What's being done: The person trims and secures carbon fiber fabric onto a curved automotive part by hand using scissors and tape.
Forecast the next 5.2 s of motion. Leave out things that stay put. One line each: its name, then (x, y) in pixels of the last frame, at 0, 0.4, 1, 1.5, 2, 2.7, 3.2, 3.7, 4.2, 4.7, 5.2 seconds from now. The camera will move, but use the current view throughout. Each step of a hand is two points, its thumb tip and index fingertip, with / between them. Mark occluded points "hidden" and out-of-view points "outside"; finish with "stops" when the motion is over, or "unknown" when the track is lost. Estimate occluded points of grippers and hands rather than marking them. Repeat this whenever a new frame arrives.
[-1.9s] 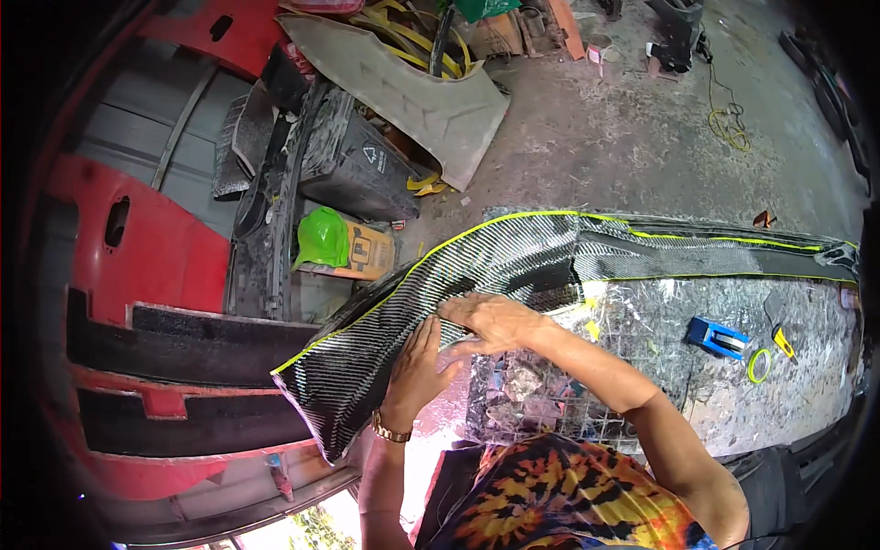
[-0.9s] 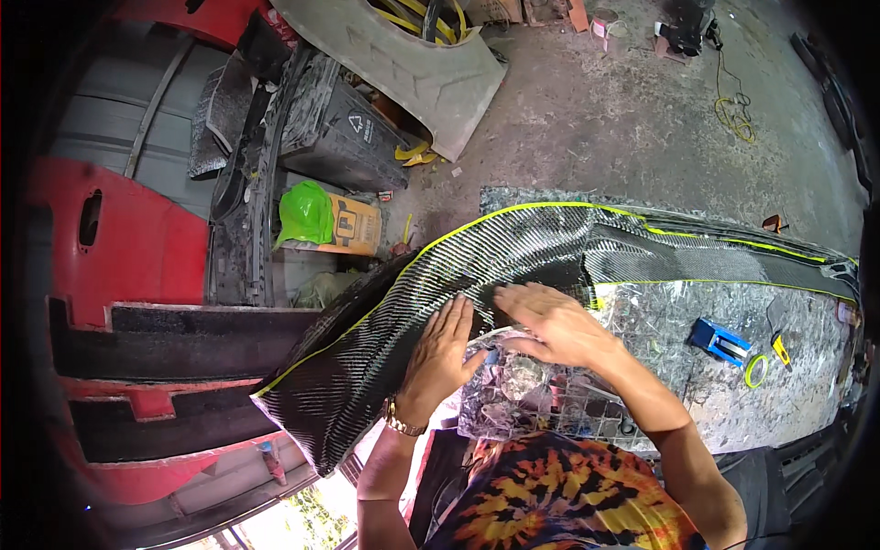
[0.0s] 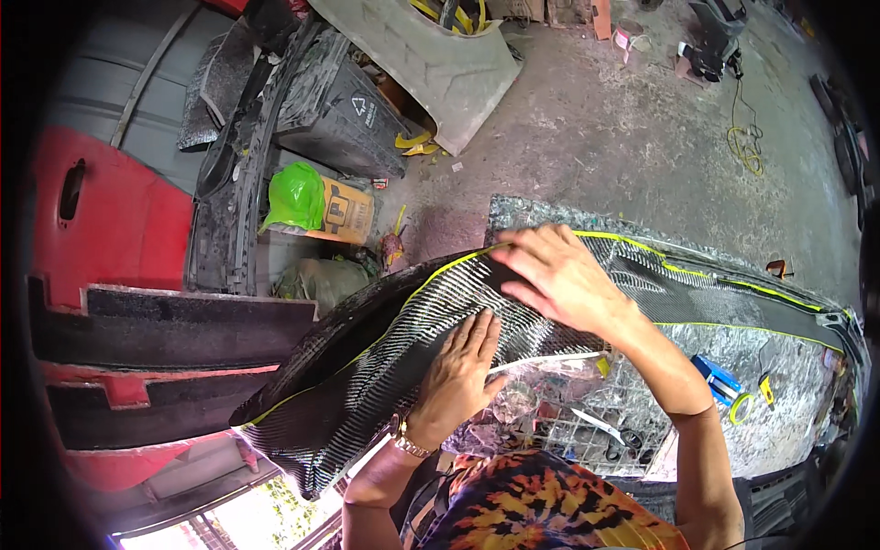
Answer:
carbon fiber fabric sheet with yellow taped edge: (426, 330) (411, 347) (425, 318) stops
left hand: (506, 375)/(494, 318) (511, 374)/(498, 317) (511, 376)/(493, 321) (500, 372)/(492, 309) (482, 391)/(479, 334) (498, 463)/(524, 442) (488, 459)/(513, 444) (509, 509)/(492, 503) (475, 524)/(454, 509) (463, 508)/(449, 502) (442, 465)/(438, 462)
right hand: (507, 288)/(499, 255) (515, 305)/(519, 298) (511, 375)/(495, 308) (538, 356)/(532, 289) (646, 471)/(669, 396) (588, 549)/(655, 527) outside outside outside outside/(303, 534) (354, 532)/(355, 519)

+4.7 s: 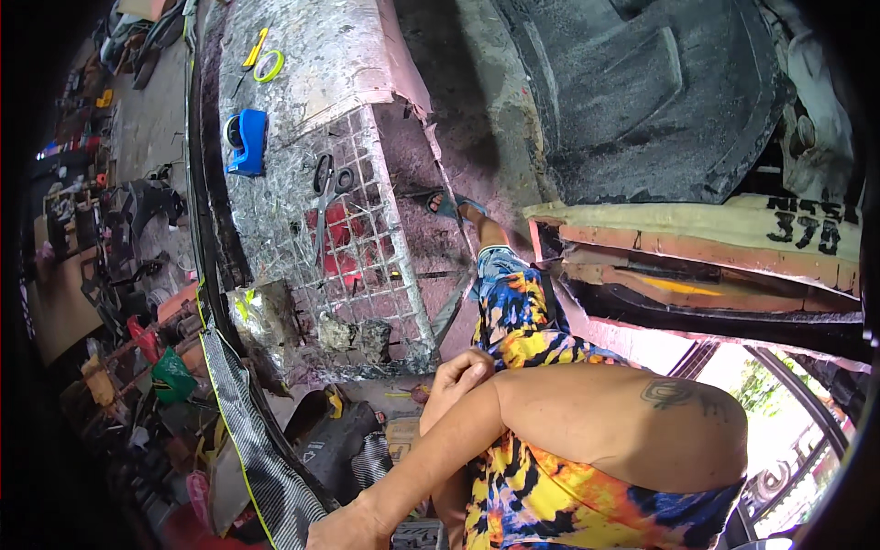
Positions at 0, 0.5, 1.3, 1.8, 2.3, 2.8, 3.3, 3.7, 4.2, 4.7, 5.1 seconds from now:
left hand: (480, 363)/(484, 378) (428, 398)/(434, 399) (462, 442)/(449, 421) (462, 424)/(464, 414) (452, 412)/(456, 407) (382, 391)/(387, 390) (367, 401)/(368, 402) (285, 382)/(287, 384) (240, 392)/(238, 381) (273, 391)/(269, 376) (274, 391)/(267, 375)
right hand: outside (408, 544)/(404, 533) (327, 349)/(329, 341) (334, 391)/(337, 377) (378, 372)/(356, 357) (431, 352)/(422, 342) (502, 396)/(504, 390) (472, 405)/(475, 400) (398, 435)/(400, 432) (364, 440)/(365, 437) (371, 421)/(373, 418)

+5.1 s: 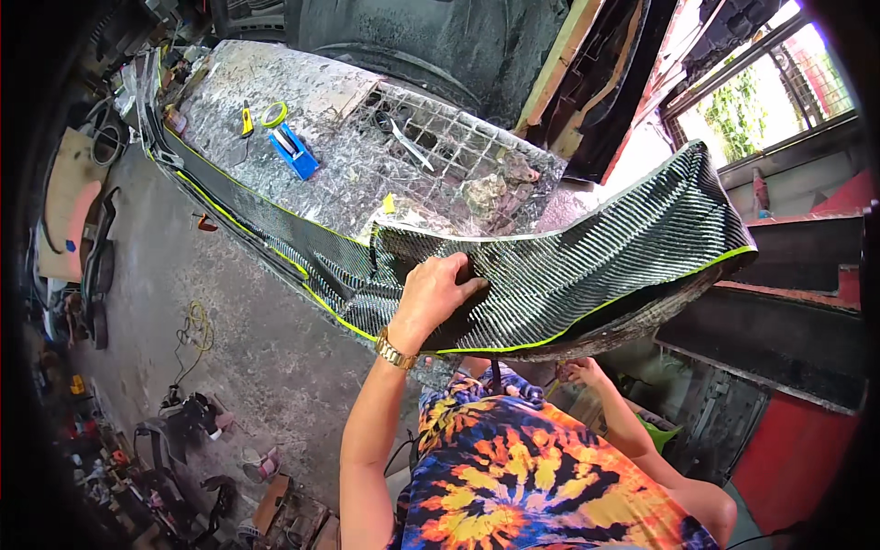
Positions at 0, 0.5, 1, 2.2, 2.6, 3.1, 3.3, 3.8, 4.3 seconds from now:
left hand: (484, 281)/(462, 277) (447, 315)/(449, 301) (494, 317)/(512, 303) (531, 320)/(545, 305) (552, 324)/(569, 295) (585, 320)/(604, 279) unknown
right hand: (566, 366)/(564, 366) (580, 378)/(578, 377) (533, 342)/(535, 329) (612, 274)/(621, 257) (576, 320)/(597, 287) (646, 299)/(657, 255) (707, 310)/(717, 266) (715, 344)/(722, 314) (710, 357)/(716, 331)

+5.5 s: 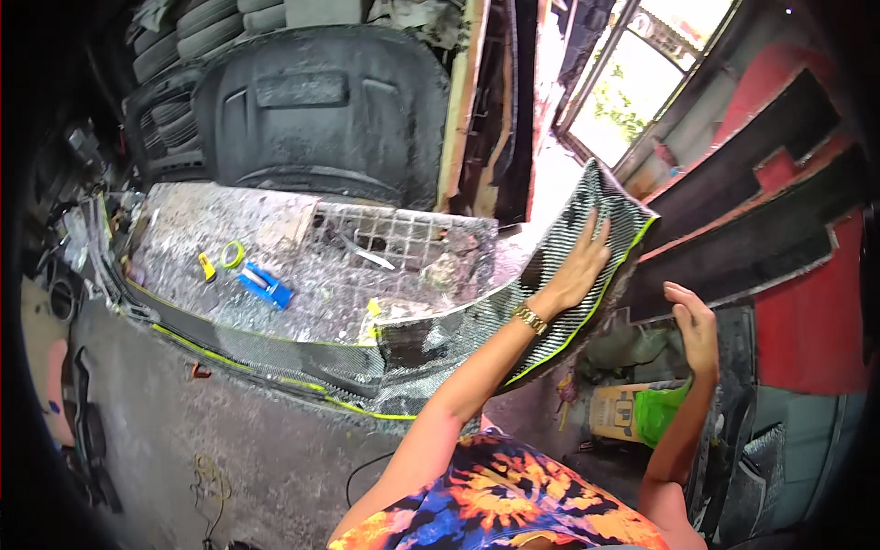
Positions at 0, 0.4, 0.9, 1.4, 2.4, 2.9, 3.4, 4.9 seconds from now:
left hand: (606, 250)/(603, 217) (578, 274)/(580, 242) (564, 307)/(565, 267) (562, 324)/(562, 283) (572, 311)/(564, 270) (556, 316)/(568, 285) (550, 314)/(560, 282) unknown
right hand: (675, 304)/(668, 289) (656, 301)/(650, 284) (649, 307)/(643, 292) (649, 310)/(643, 295) (648, 313)/(641, 297) (636, 310)/(632, 294) (636, 245)/(638, 213) (514, 121)/(516, 104)

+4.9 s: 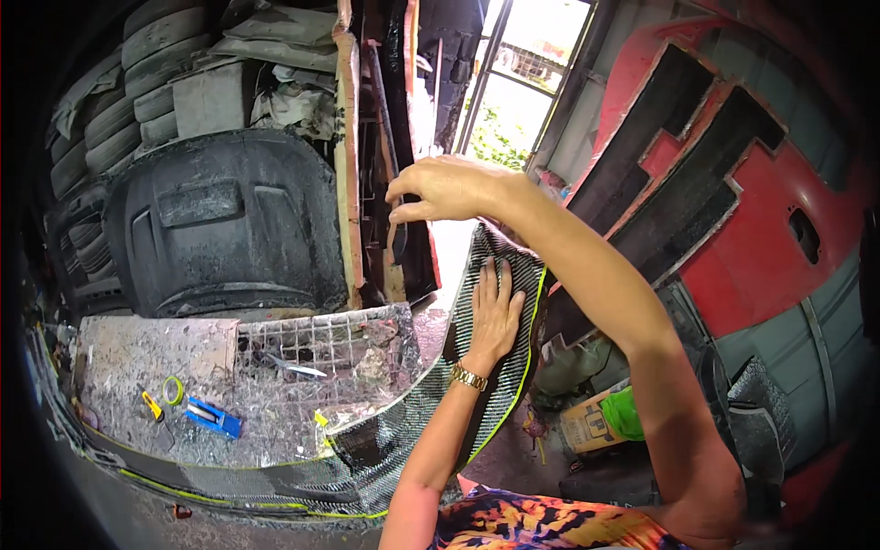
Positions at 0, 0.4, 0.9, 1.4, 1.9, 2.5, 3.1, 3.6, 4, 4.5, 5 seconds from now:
black-handled scissors: (291, 367) (291, 367) (291, 367) (280, 367) (275, 343) (401, 400) (583, 443) (585, 434) (595, 418) (528, 466) (396, 484)
right hand: (392, 219)/(392, 200) (504, 237)/(497, 227) (321, 348)/(322, 342) (310, 373)/(314, 367) (287, 324)/(286, 314) (539, 410)/(534, 396) (558, 458)/(542, 471) (623, 438)/(579, 454) (623, 454)/(594, 450) (558, 465)/(547, 448) (436, 484)/(419, 478)

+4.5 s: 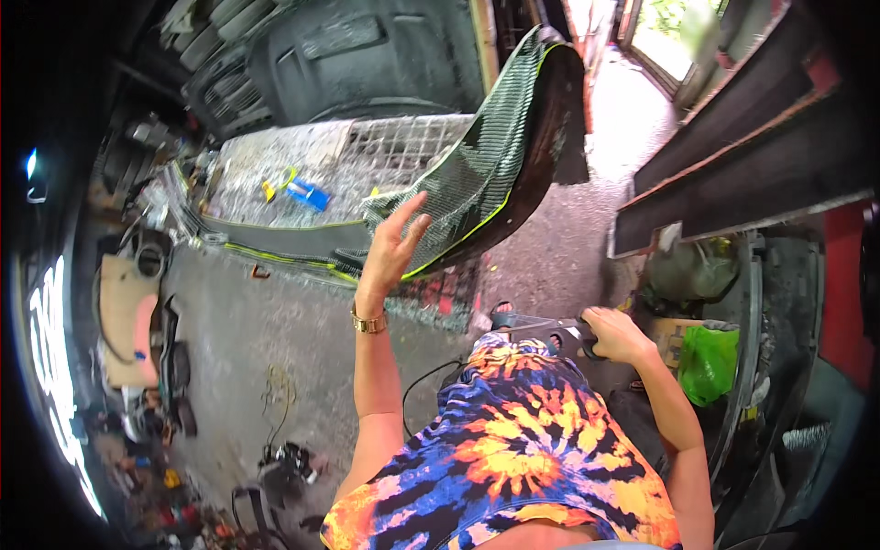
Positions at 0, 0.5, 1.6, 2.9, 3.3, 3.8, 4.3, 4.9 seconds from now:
black-handled scissors: (554, 329) (441, 284) (459, 298) stops
carbon fiber fabric sheet with yellow taped edge: (467, 179) (467, 179) (467, 179) (467, 179) (471, 192) (492, 195) (492, 200) (492, 191)
left hand: (430, 222)/(426, 197) (424, 280)/(415, 253) (511, 189)/(512, 158) (511, 238)/(521, 198) (487, 204)/(488, 197) (506, 220)/(510, 208) (493, 229)/(498, 211) (491, 230)/(499, 210)
right hand: (583, 350)/(586, 323) (472, 299)/(462, 287) (518, 147)/(516, 131) (532, 205)/(534, 170) (503, 188)/(510, 173) (519, 211)/(528, 186) (517, 211)/(529, 185) (505, 231)/(507, 202)

